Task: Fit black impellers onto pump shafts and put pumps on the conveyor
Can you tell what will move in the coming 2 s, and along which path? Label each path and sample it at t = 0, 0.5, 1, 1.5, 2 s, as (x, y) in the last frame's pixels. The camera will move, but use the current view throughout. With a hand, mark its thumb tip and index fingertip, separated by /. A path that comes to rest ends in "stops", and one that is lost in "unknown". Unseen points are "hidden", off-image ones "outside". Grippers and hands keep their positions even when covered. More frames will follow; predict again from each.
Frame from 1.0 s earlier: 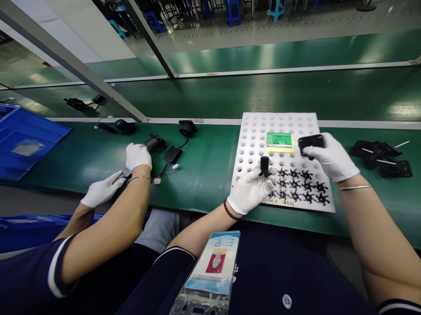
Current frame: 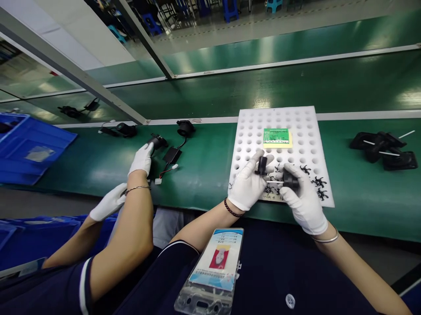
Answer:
black cylindrical impeller rotor: (262, 165) (273, 170) (274, 171) (274, 177) (281, 180)
black pump housing with white shaft: (291, 181) (295, 177) (297, 175) (300, 179) (295, 176)
left hand: (262, 161)/(264, 153) (268, 164)/(267, 159) (274, 174)/(270, 165) (266, 170)/(267, 169) (276, 173)/(273, 179)
right hand: (279, 186)/(285, 164) (280, 182)/(297, 158) (300, 172)/(297, 158) (282, 187)/(300, 163) (291, 180)/(294, 163)

